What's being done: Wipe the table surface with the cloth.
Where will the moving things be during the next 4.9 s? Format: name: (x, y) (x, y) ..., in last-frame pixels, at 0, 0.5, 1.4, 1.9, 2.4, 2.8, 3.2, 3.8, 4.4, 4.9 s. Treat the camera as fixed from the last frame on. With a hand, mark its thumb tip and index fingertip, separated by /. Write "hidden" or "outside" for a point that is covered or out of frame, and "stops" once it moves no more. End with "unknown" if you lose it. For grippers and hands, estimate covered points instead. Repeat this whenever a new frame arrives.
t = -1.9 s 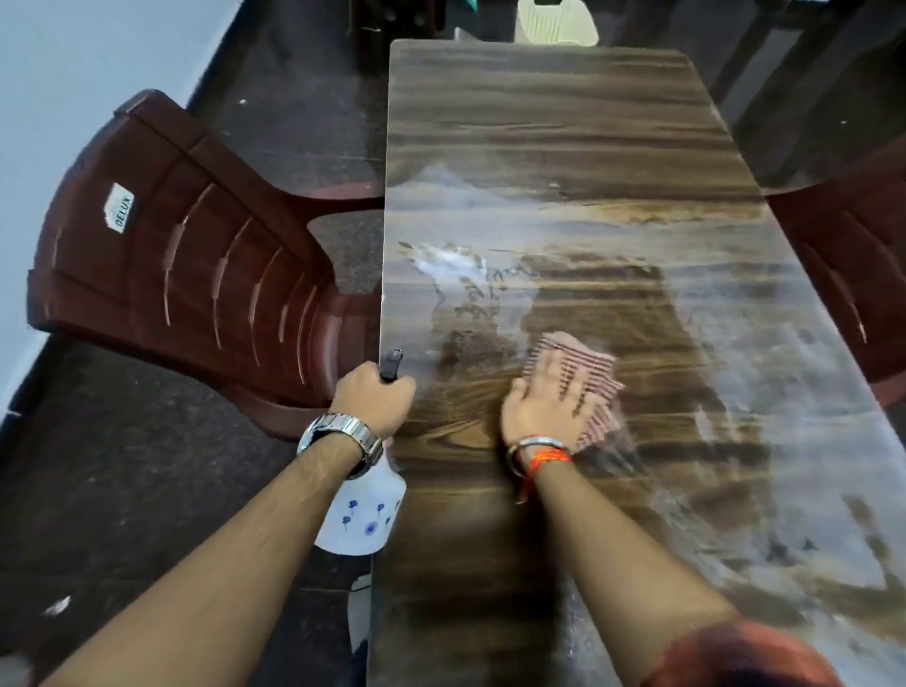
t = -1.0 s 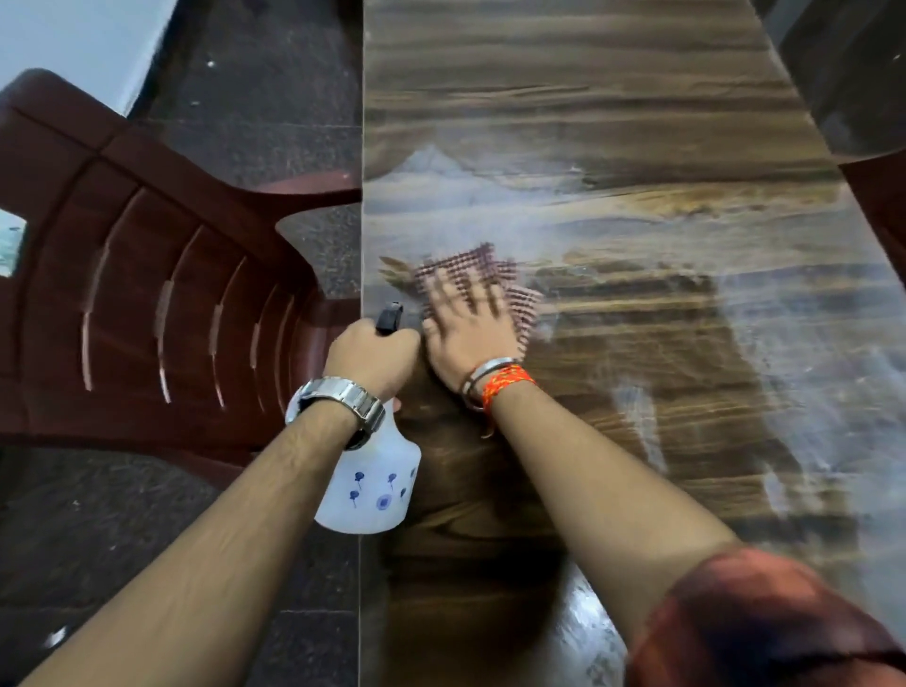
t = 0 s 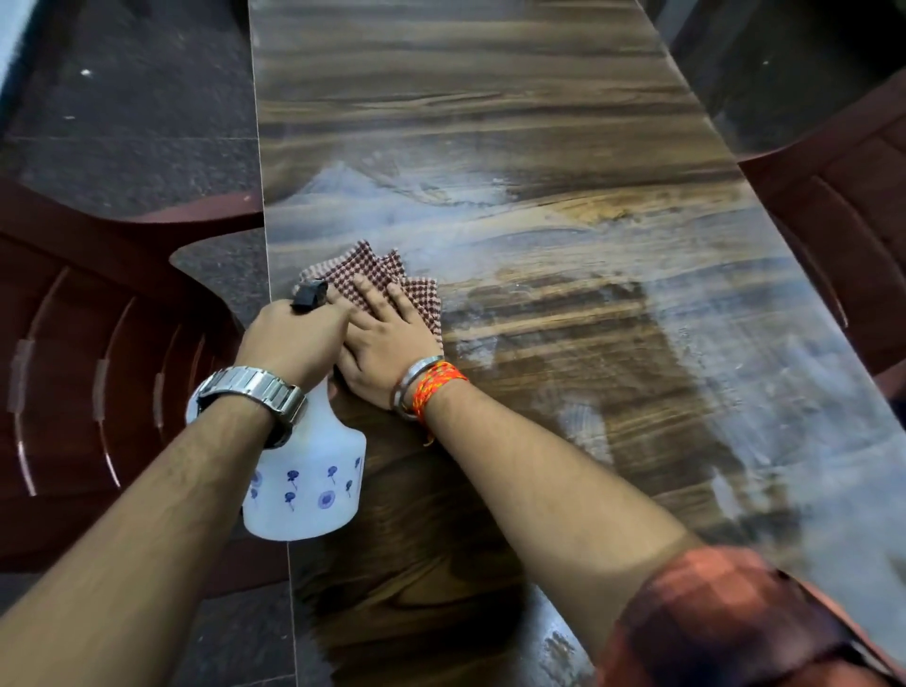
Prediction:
red checkered cloth: (374, 288) (348, 263) (305, 211) (349, 343) (398, 583) outside outside outside outside (705, 546)
white floral spray bottle: (303, 467) (277, 431) (265, 404) (247, 517) outside outside outside outside outside outside
left hand: (343, 319)/(344, 338) (307, 277)/(312, 297) (277, 254)/(287, 272) (248, 345)/(251, 361) (266, 644)/(280, 616) outside outside outside outside outside
right hand: (335, 343)/(325, 300) (305, 318)/(290, 281) (296, 257)/(280, 223) (327, 395)/(302, 351) (368, 674)/(345, 592) outside outside outside outside (652, 593)/(636, 523)

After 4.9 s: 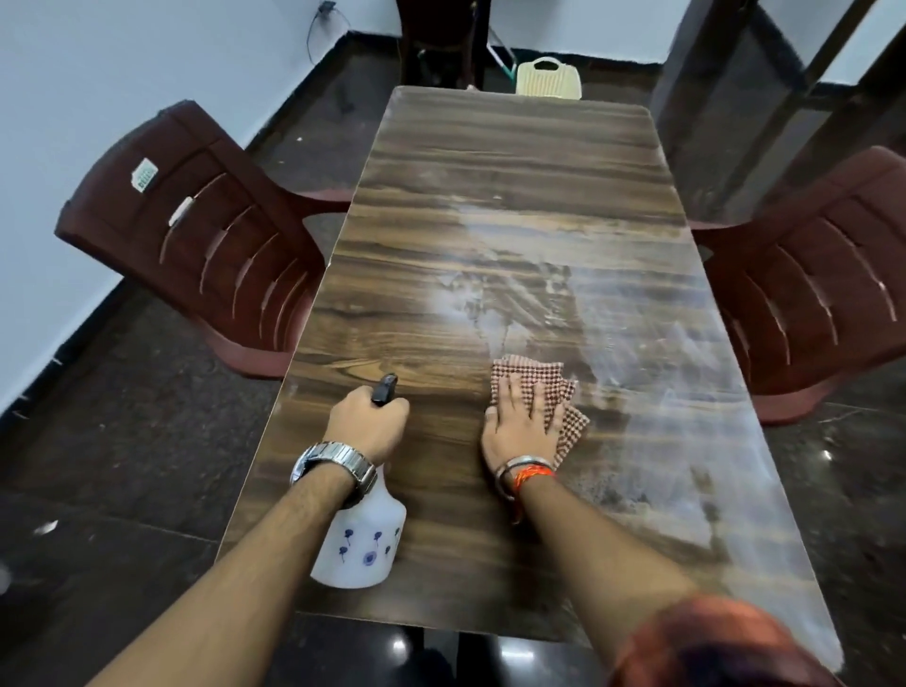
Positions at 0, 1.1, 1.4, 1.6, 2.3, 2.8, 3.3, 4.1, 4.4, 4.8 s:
red checkered cloth: (538, 399) (602, 493) (654, 601) (750, 512) (726, 556) (658, 611) (528, 594) (768, 590) (764, 498) (742, 413)
white floral spray bottle: (361, 531) outside outside outside outside outside outside outside outside outside
left hand: (396, 401)/(392, 408) (541, 647)/(545, 659) (637, 680)/(633, 686) (717, 669)/outside outside outside outside (806, 651)/(790, 670) (886, 623)/(870, 631) outside
right hand: (491, 411)/(500, 379) (597, 552)/(560, 506) (675, 660)/(621, 624) (748, 560)/(703, 507) (773, 626)/(709, 598) (708, 673)/(651, 662) (564, 652)/(511, 641) (877, 643)/(816, 670) (805, 533)/(766, 537) (766, 444)/(727, 439)

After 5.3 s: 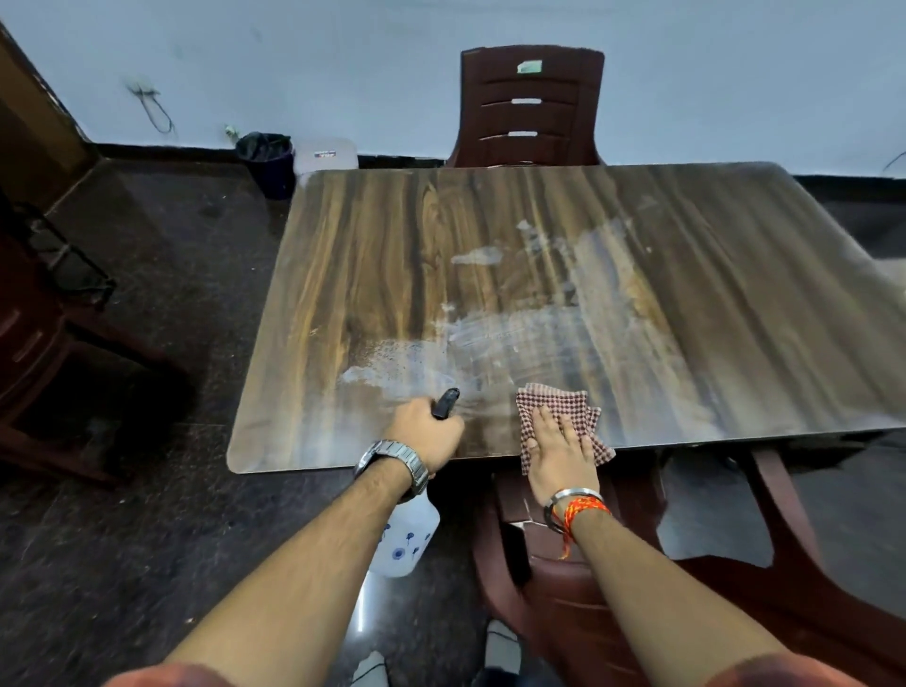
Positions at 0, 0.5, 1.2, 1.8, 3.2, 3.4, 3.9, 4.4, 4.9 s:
red checkered cloth: (561, 421) (511, 400) (383, 355) (451, 379) (759, 392) (772, 396) (773, 393) (709, 350) (616, 353)
white floral spray bottle: (406, 531) (403, 531) (320, 476) (349, 464) (697, 520) (761, 531) (812, 480) (774, 459) (753, 439)
left hand: (449, 421)/(439, 430) (425, 413)/(421, 425) (349, 368)/(347, 381) (382, 365)/(378, 377) (698, 408)/(696, 418) (748, 410)/(743, 420) (767, 368)/(780, 381) (718, 360)/(718, 375) (656, 360)/(669, 366)
right hand: (535, 440)/(535, 407) (474, 418)/(473, 388) (352, 397)/(355, 363) (410, 409)/(418, 378) (737, 407)/(724, 379) (756, 415)/(737, 385) (761, 418)/(738, 387) (708, 384)/(681, 364) (656, 393)/(611, 393)

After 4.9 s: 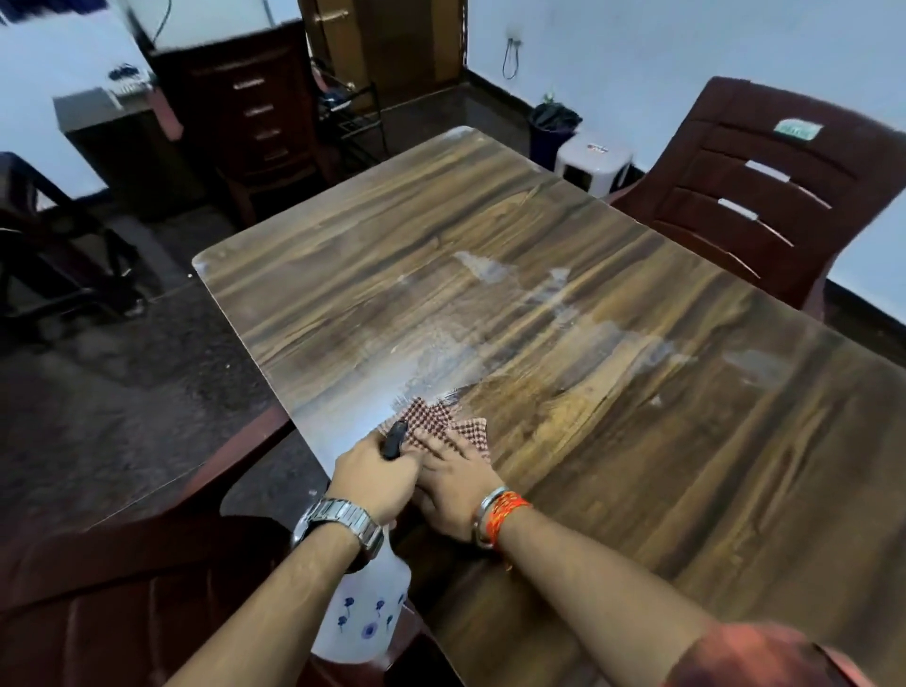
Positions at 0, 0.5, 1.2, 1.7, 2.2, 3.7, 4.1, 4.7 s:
red checkered cloth: (439, 429) (439, 357) (454, 272) (503, 320) (591, 372) outside outside outside
white floral spray bottle: (362, 605) (383, 507) (378, 458) (418, 465) (504, 505) outside outside outside
left hand: (407, 449)/(400, 462) (409, 384)/(405, 394) (398, 355)/(389, 360) (442, 357)/(433, 363) (542, 387)/(534, 396) outside outside outside
right hand: (411, 491)/(396, 453) (426, 399)/(410, 379) (441, 299)/(432, 273) (486, 354)/(479, 329) (562, 407)/(557, 376) outside outside outside

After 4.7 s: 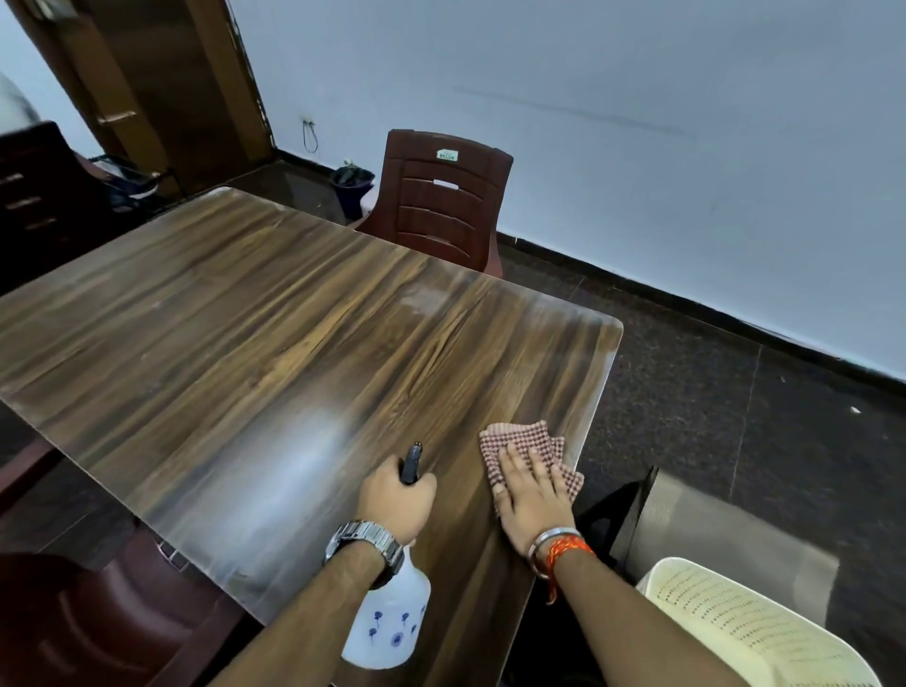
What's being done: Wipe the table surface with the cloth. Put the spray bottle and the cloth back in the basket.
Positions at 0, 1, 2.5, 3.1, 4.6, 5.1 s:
red checkered cloth: (528, 458) (450, 285) outside outside outside outside
white floral spray bottle: (388, 609) (341, 387) outside outside (695, 666) (695, 666)
cream plastic basket: (757, 630) (757, 630) (757, 630) (757, 630) outside (730, 676)
left hand: (423, 473)/(414, 486) (379, 316)/(373, 320) (657, 643)/(625, 623) outside (701, 588)/(712, 577) (741, 532)/(707, 494)
right hand: (500, 478)/(504, 443) (424, 295)/(432, 280) outside outside (794, 652)/(791, 645) (799, 571)/(808, 571)

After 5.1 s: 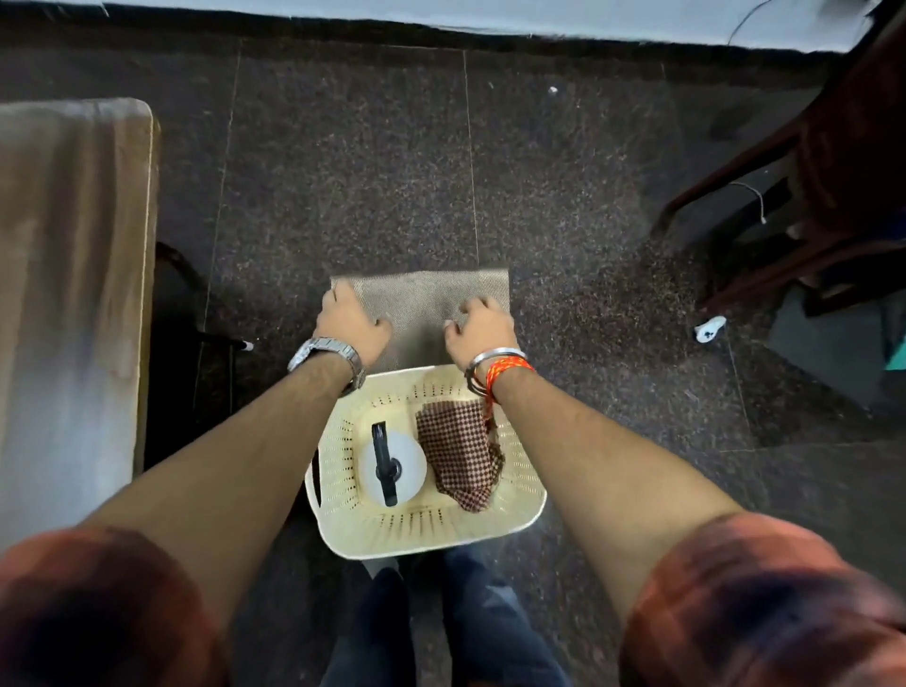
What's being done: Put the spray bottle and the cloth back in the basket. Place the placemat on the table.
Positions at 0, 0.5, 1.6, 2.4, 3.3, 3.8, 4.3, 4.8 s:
grey-brown woven placemat: (419, 317) (422, 329) outside outside outside outside outside outside
left hand: (387, 318)/(351, 293) (385, 307)/(335, 284) outside unknown
right hand: (450, 322)/(465, 311) (468, 300)/(485, 279) outside unknown

